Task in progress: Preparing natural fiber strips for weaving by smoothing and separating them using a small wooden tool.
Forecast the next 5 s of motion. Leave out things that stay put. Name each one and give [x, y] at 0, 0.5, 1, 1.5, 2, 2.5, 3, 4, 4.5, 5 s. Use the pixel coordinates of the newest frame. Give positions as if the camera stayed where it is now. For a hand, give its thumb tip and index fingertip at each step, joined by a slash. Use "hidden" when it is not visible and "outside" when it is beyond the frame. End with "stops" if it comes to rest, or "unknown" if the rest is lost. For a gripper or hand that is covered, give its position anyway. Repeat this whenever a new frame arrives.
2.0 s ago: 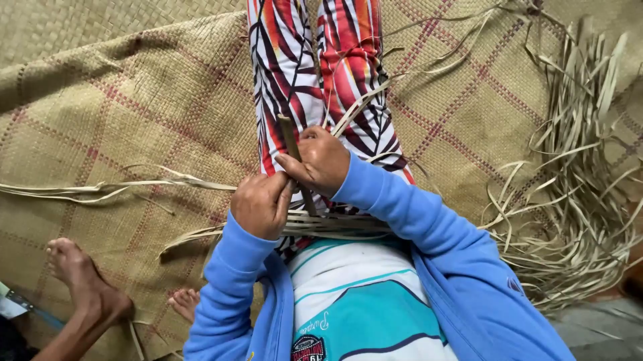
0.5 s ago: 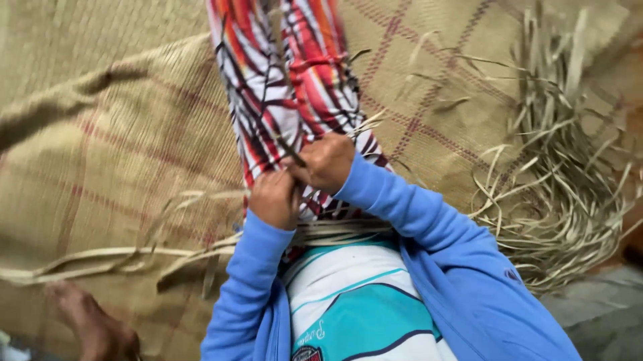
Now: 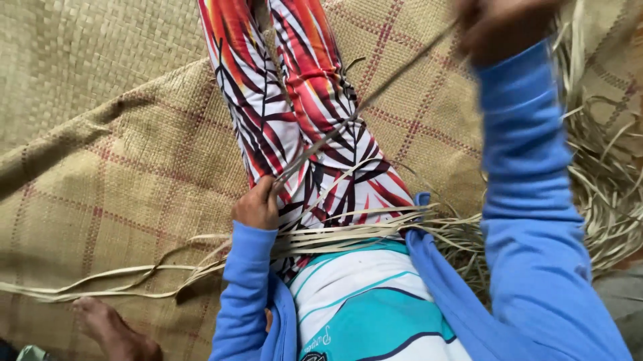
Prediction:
small flat wooden stick: [310, 157] [327, 149] [329, 96] [386, 25] [287, 167] [398, 58] [304, 176] [305, 189] [309, 144] [391, 53]
small bunch of pale fiber strips: [327, 138] [310, 140] [309, 148] [304, 150] [300, 142] [287, 162] [297, 127] [292, 139] [310, 165] [308, 172]
left hand: [277, 185]/[275, 193] [302, 179]/[300, 186] [307, 200]/[307, 207] [276, 212]/[279, 212] [300, 208]/[298, 213] [289, 230]/[294, 236] [313, 202]/[303, 223] [311, 208]/[301, 230] [308, 212]/[309, 223] [282, 235]/[288, 240]
right hand: [425, 30]/[432, 44] [309, 161]/[313, 164] [314, 103]/[346, 113] [381, 32]/[392, 58] [285, 170]/[270, 146] [388, 42]/[408, 64] [287, 178]/[303, 185] [281, 190]/[295, 187] [296, 150]/[320, 154] [379, 38]/[384, 54]

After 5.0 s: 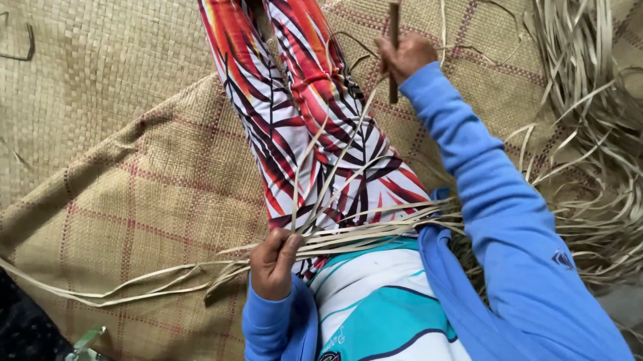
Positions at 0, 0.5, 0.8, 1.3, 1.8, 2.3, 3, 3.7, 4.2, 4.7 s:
small flat wooden stick: [394, 52] [311, 201] [310, 197] [382, 40] [302, 192] [325, 107] [337, 177] [387, 50] [343, 166] [317, 187]
small bunch of pale fiber strips: [316, 178] [338, 144] [352, 143] [346, 195] [340, 151] [332, 190] [315, 152] [326, 184] [291, 167] [314, 172]
left hand: [296, 241]/[302, 245] [320, 220]/[316, 231] [320, 221]/[317, 234] [319, 272]/[322, 275] [315, 237]/[317, 242] [318, 249]/[318, 260] [323, 206]/[326, 214] [316, 240]/[320, 243] [280, 208]/[288, 214] [292, 216]/[299, 225]
right hand: [380, 40]/[387, 54] [289, 204]/[312, 204] [286, 200]/[309, 199] [366, 23]/[396, 45] [291, 199]/[295, 193] [312, 102]/[316, 72] [318, 172]/[342, 176] [372, 26]/[392, 51] [347, 169]/[344, 174] [325, 188]/[329, 212]

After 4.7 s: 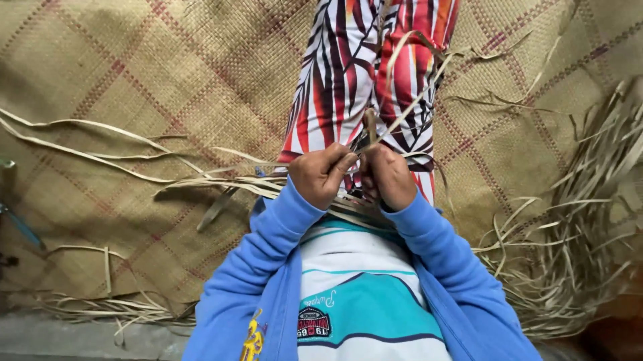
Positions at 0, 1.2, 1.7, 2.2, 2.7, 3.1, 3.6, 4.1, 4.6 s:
small flat wooden stick: [372, 140] [360, 180] [362, 140] [420, 147] [483, 139] [370, 146] [385, 150] [515, 141] [364, 155]
small bunch of pale fiber strips: [392, 125] [359, 97] [386, 120] [384, 144] [397, 135] [395, 135] [396, 153] [390, 155] [396, 172]
left hand: [353, 153]/[349, 166] [324, 125]/[331, 138] [346, 145]/[346, 154] [330, 141]/[330, 149] [328, 142]/[328, 148] [354, 151]/[355, 164] [352, 158]/[344, 169] [315, 151]/[316, 158] [355, 167]/[351, 179]
right hand: [380, 147]/[364, 170] [363, 186]/[369, 205] [366, 137]/[364, 169] [428, 141]/[422, 173] [506, 133]/[467, 167] [377, 149]/[365, 169] [394, 149]/[390, 181] [536, 133]/[505, 161] [369, 160]/[365, 175]

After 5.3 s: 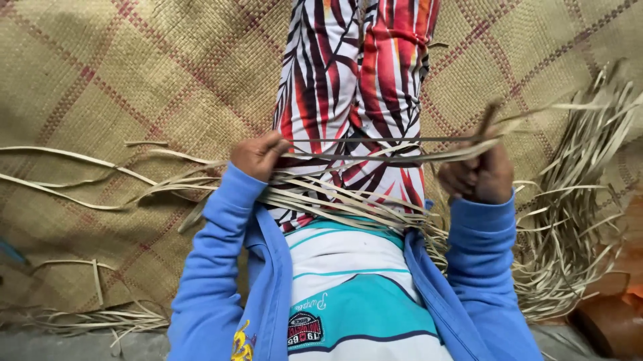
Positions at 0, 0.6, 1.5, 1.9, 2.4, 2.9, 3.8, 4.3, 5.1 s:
small flat wooden stick: [479, 140] [345, 148] [369, 189] [331, 155] [365, 146] [409, 123] [397, 120] [390, 119] [408, 101]
small bunch of pale fiber strips: [372, 151] [376, 160] [357, 108] [383, 106] [327, 158] [319, 125] [379, 112] [388, 105] [377, 127]
left hand: [287, 143]/[282, 152] [342, 160]/[324, 172] [303, 131]/[299, 146] [319, 164]/[314, 169] [285, 161]/[283, 163] [230, 87]/[225, 84] [335, 127]/[326, 130] [363, 142]/[355, 143] [370, 153]/[362, 160]
right hand: [503, 126]/[479, 168] [344, 154]/[344, 170] [359, 189]/[348, 213] [316, 142]/[314, 142] [346, 131]/[370, 155] [396, 106]/[412, 134] [537, 67]/[561, 53] [372, 118]/[370, 128] [398, 93]/[403, 114]

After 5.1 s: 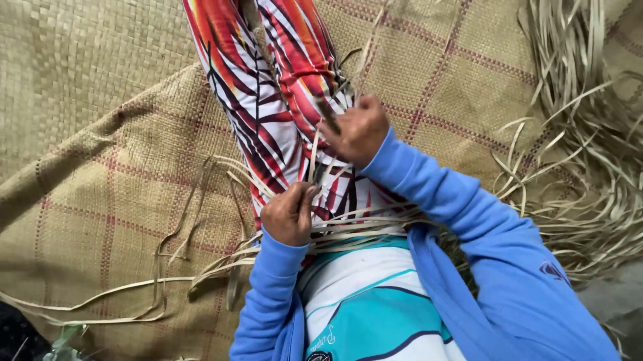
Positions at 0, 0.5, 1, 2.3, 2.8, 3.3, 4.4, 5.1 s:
small flat wooden stick: [333, 122] [351, 165] [342, 98] [324, 109] [373, 99] [311, 183] [371, 89] [316, 127]
small bunch of pale fiber strips: [314, 160] [322, 152] [318, 160] [322, 168] [317, 173] [306, 157] [317, 172] [316, 175]
left hand: [314, 187]/[313, 195] [312, 185]/[311, 192] [307, 198]/[308, 205] [315, 203]/[317, 216] [307, 201]/[310, 204] [315, 201]/[317, 210] [309, 212]/[311, 213] [324, 208]/[319, 223]
right hand: [318, 123]/[338, 133] [338, 158]/[337, 160] [328, 101]/[350, 104] [317, 108]/[302, 89] [364, 104]/[362, 111] [288, 184]/[314, 190] [362, 79]/[356, 73] [295, 122]/[328, 131]

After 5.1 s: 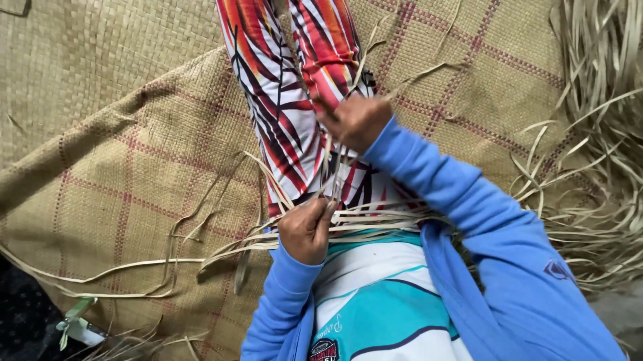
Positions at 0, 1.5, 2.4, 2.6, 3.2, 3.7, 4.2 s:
small flat wooden stick: [332, 120] [330, 174] [367, 164] [377, 161] [302, 154] [368, 20] [327, 148]
small bunch of pale fiber strips: [330, 168] [324, 150] [312, 152] [313, 162] [310, 133] [327, 147] [319, 108]
left hand: [336, 202]/[330, 216] [313, 187]/[320, 197] [285, 182]/[286, 185] [302, 185]/[304, 191] [317, 188]/[311, 199] [319, 194]/[321, 193] [318, 166]/[318, 155]
right hand: [311, 114]/[344, 125] [328, 179]/[337, 195] [532, 108]/[519, 159] [364, 168]/[344, 171] [290, 162]/[318, 167] [358, 15]/[384, 44] [305, 144]/[321, 148]

